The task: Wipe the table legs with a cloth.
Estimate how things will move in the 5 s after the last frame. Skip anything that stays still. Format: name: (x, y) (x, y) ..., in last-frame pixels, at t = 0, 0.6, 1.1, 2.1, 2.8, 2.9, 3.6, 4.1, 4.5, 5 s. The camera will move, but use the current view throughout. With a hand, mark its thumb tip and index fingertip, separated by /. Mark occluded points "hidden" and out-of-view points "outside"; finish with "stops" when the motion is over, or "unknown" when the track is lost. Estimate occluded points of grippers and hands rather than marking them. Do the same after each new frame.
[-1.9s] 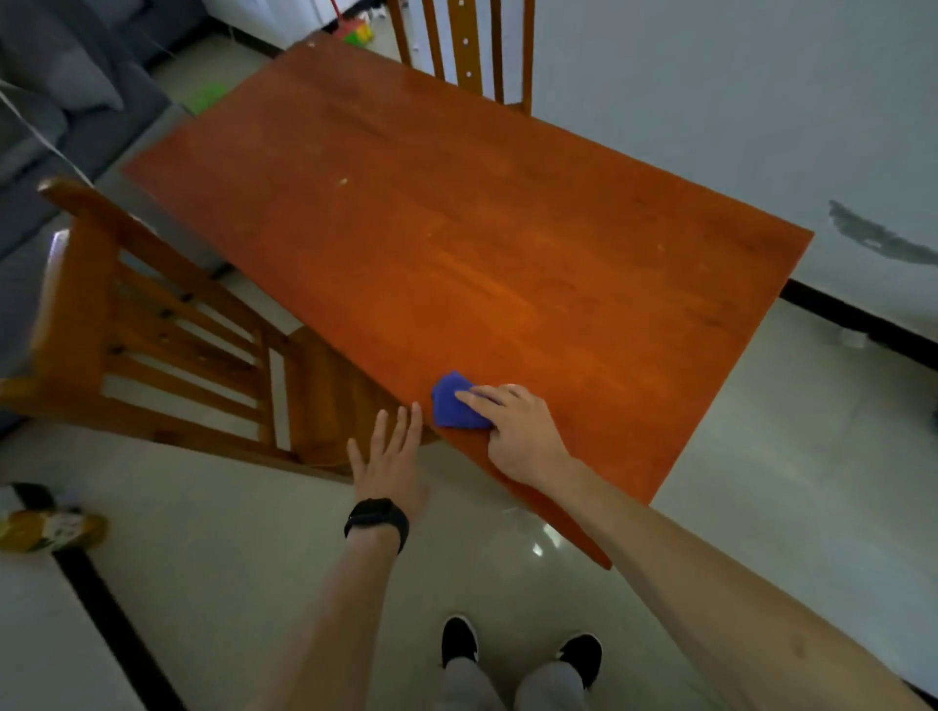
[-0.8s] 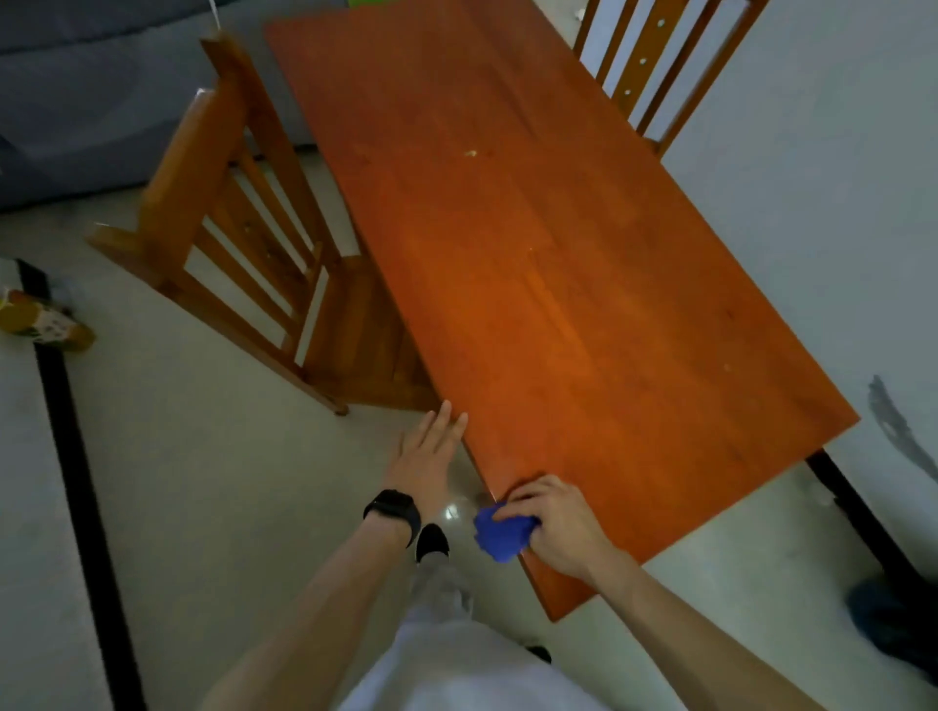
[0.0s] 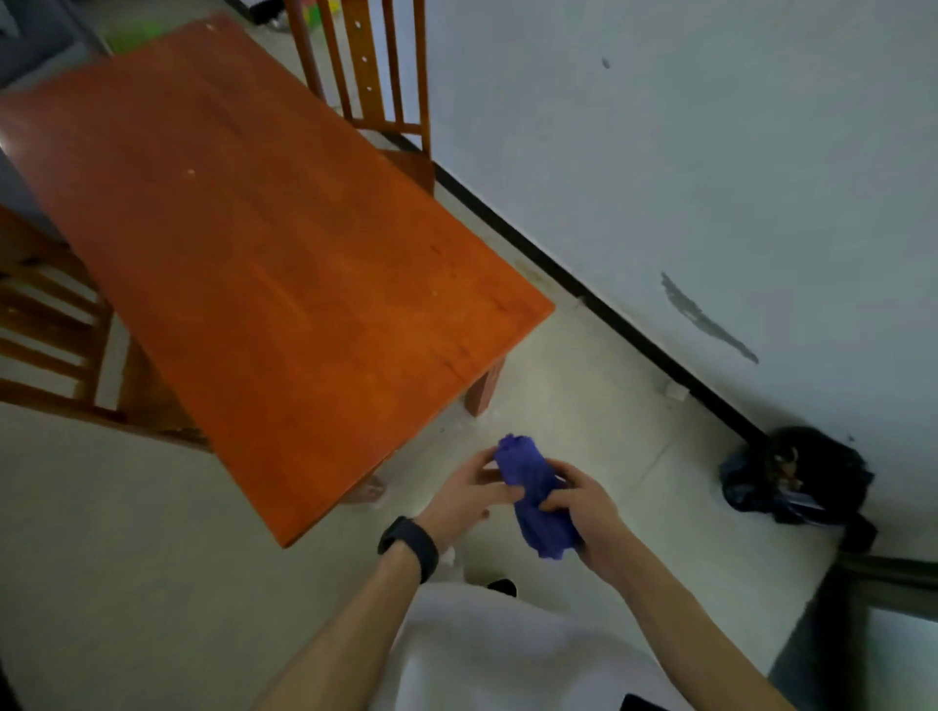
blue cloth: (535, 495) (604, 437) (643, 406) (512, 356) (506, 389) (511, 380) (513, 365) (517, 320) stops
left hand: (523, 489)/(515, 457) (598, 412)/(581, 409) (637, 401)/(624, 405) (493, 365)/(485, 352) (482, 379)/(482, 362) (479, 378)/(487, 364) (507, 374)/(491, 365) (528, 336)/(520, 326) (527, 331)/(511, 326) (524, 332)/(509, 326)
right hand: (545, 512)/(532, 472) (609, 435)/(606, 399) (654, 406)/(628, 385) (515, 378)/(504, 365) (513, 396)/(497, 395) (515, 392)/(507, 382) (517, 368)/(510, 351) (518, 324)/(514, 305) (524, 315)/(518, 293) (518, 319)/(510, 302)

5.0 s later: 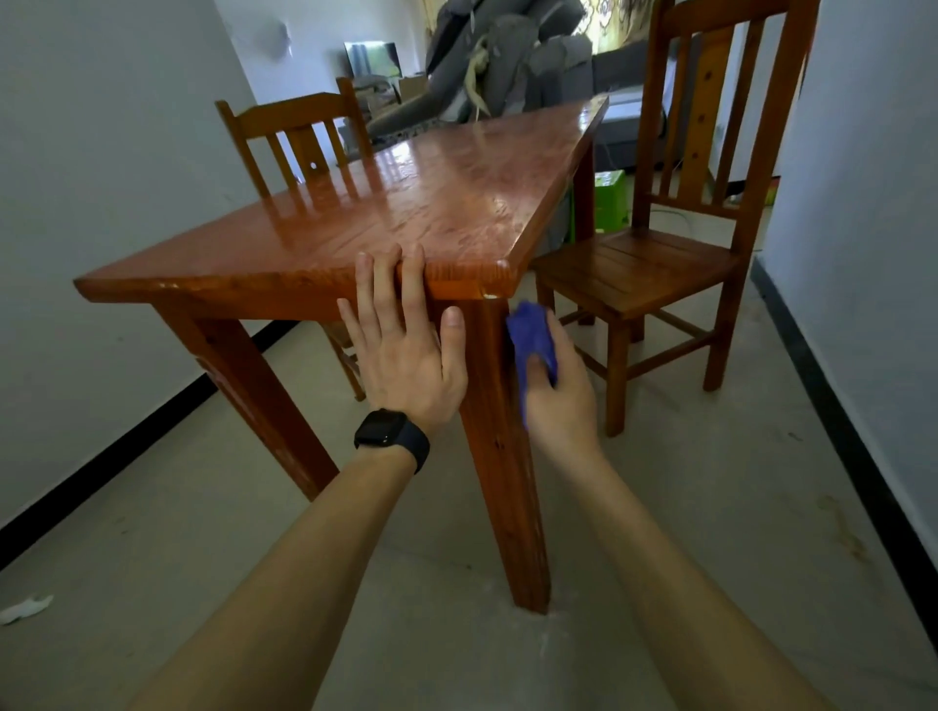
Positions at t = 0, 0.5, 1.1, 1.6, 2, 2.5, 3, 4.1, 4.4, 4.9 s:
blue cloth: (531, 346) (541, 389) (516, 354) (526, 407) (551, 538) (546, 579) (540, 589) (494, 436) (505, 482) (525, 560)
left hand: (447, 303)/(406, 248) (449, 301)/(409, 249) (445, 304)/(408, 250) (447, 303)/(409, 250) (497, 373)/(434, 321) (521, 441)/(457, 403) (523, 452)/(465, 413) (449, 464)/(457, 440) (457, 472)/(464, 448) (453, 477)/(470, 455)
right hand: (528, 351)/(538, 314) (541, 399)/(539, 373) (513, 359)/(526, 315) (522, 417)/(528, 385) (555, 551)/(557, 528) (548, 603)/(555, 564) (538, 604)/(550, 574) (496, 473)/(484, 432) (511, 517)/(498, 474) (529, 578)/(518, 535)

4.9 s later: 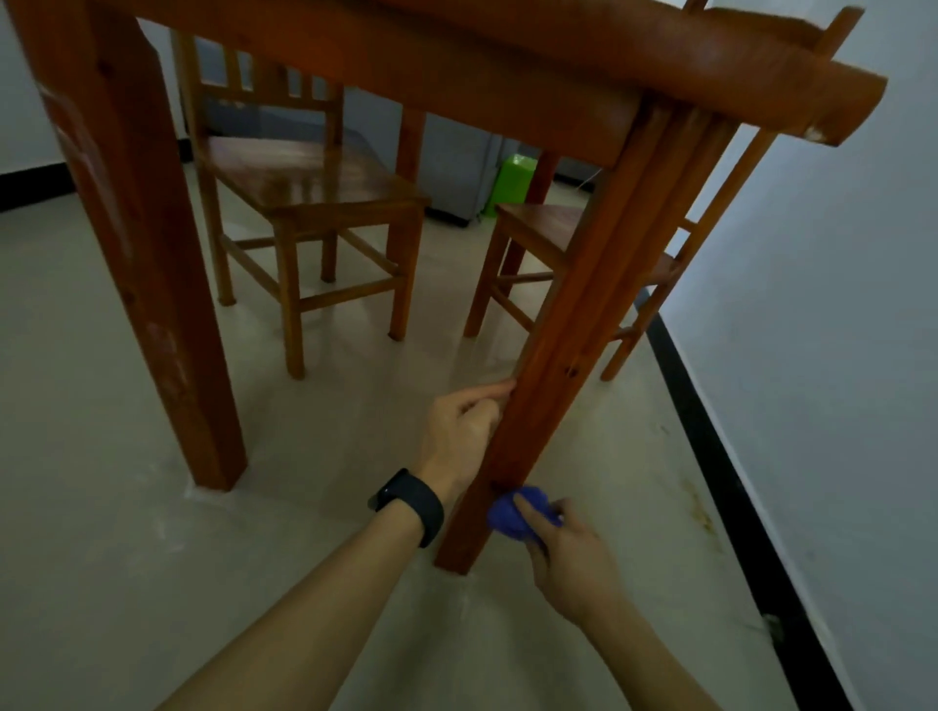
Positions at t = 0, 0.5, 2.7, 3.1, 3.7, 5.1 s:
blue cloth: (522, 515) (498, 532) (492, 540) (449, 585) (491, 541) (449, 350)
right hand: (524, 535)/(514, 486) (500, 549)/(495, 504) (488, 555)/(496, 531) (462, 577)/(455, 572) (497, 531)/(498, 527) (604, 316)/(646, 286)

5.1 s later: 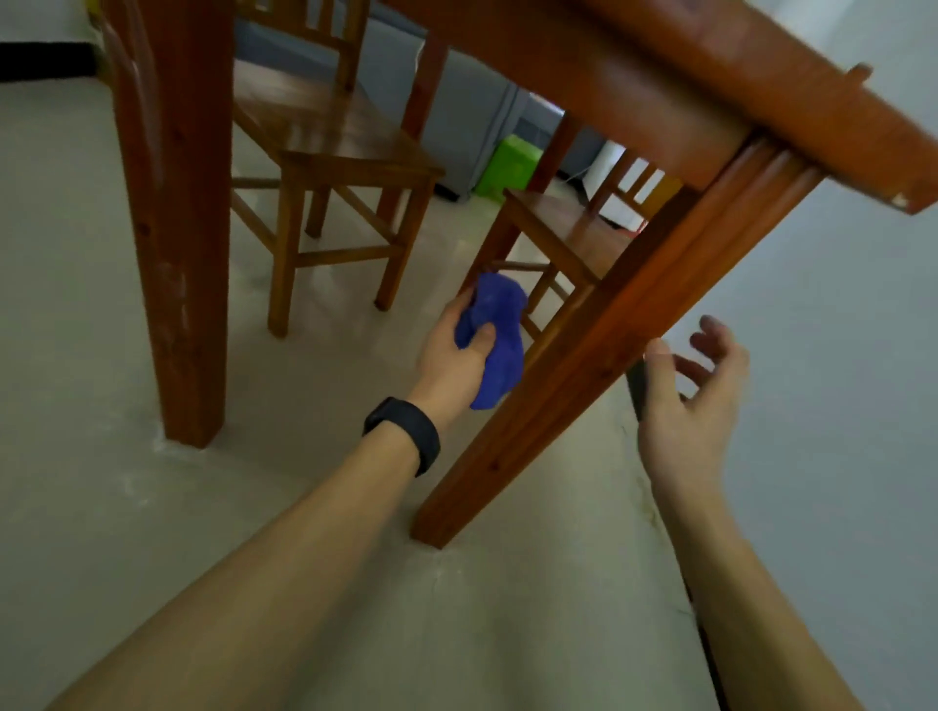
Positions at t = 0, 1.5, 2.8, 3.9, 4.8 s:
blue cloth: (494, 336) (537, 346) (451, 453) (518, 360) (422, 475)
left hand: (493, 318)/(477, 285) (528, 346)/(529, 316) (449, 460)/(445, 435) (514, 372)/(507, 332) (415, 464)/(419, 434)
right hand: (669, 329)/(704, 306) (559, 371)/(620, 346) (510, 414)/(556, 406) (531, 427)/(552, 401) (482, 473)/(476, 477)

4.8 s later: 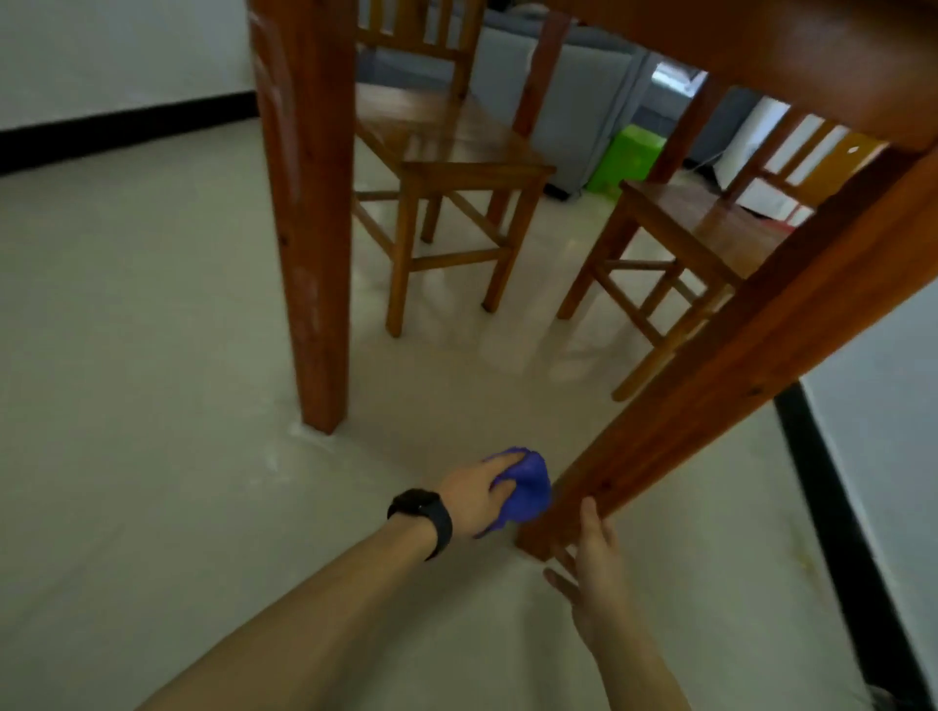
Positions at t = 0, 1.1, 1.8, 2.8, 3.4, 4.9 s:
blue cloth: (520, 487) (314, 94) (277, 32) outside (291, 143) (216, 2)
left hand: (513, 474)/(519, 443) (257, 125)/(252, 27) (252, 180)/(254, 103) (193, 134)/(249, 133) (182, 142)/(260, 154) outside
right hand: (586, 493)/(578, 495) (281, 108)/(337, 46) (287, 109)/outside (321, 93)/outside (332, 202)/(280, 135) (302, 33)/outside

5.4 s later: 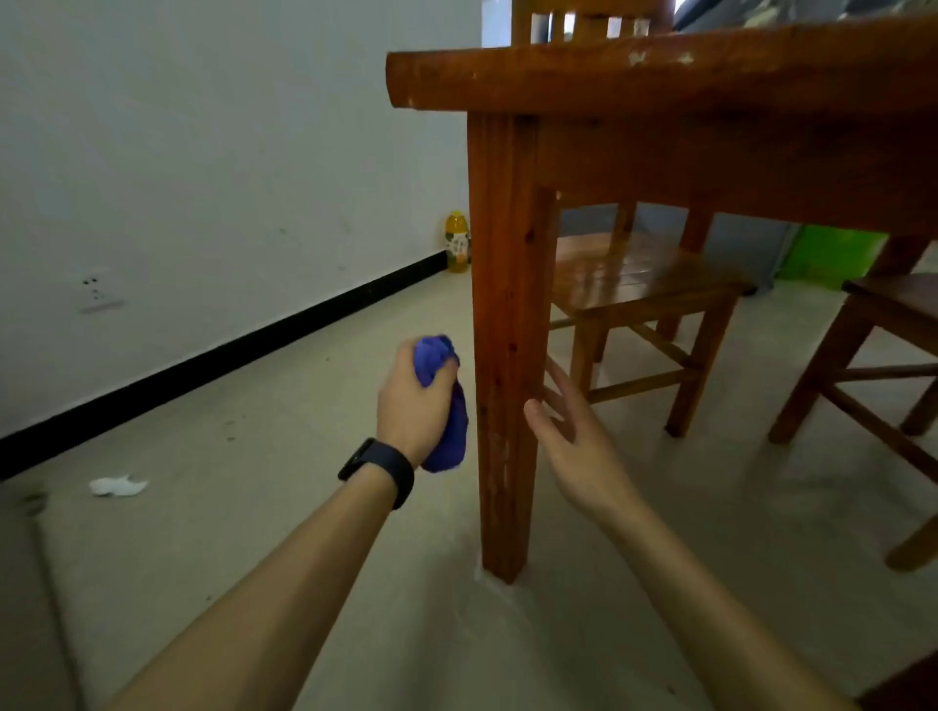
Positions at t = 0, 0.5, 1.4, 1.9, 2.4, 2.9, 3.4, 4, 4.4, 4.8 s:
blue cloth: (441, 402) (481, 517) (503, 448) (508, 458) (488, 421) (499, 456) (485, 410) (462, 382) (483, 525) (492, 591)
left hand: (448, 357)/(444, 343) (483, 469)/(474, 466) (440, 430)/(480, 438) (443, 453)/(477, 454) (443, 424)/(476, 427) (436, 418)/(476, 425) (447, 416)/(471, 427) (477, 394)/(445, 344) (490, 521)/(477, 483) (491, 574)/(479, 551)
right hand: (528, 392)/(548, 351) (521, 468)/(515, 452) (519, 486)/(503, 433) (516, 490)/(499, 434) (492, 461)/(480, 409) (520, 498)/(492, 436) (489, 446)/(487, 387) (532, 413)/(540, 397) (529, 433)/(539, 414) (534, 458)/(535, 440)

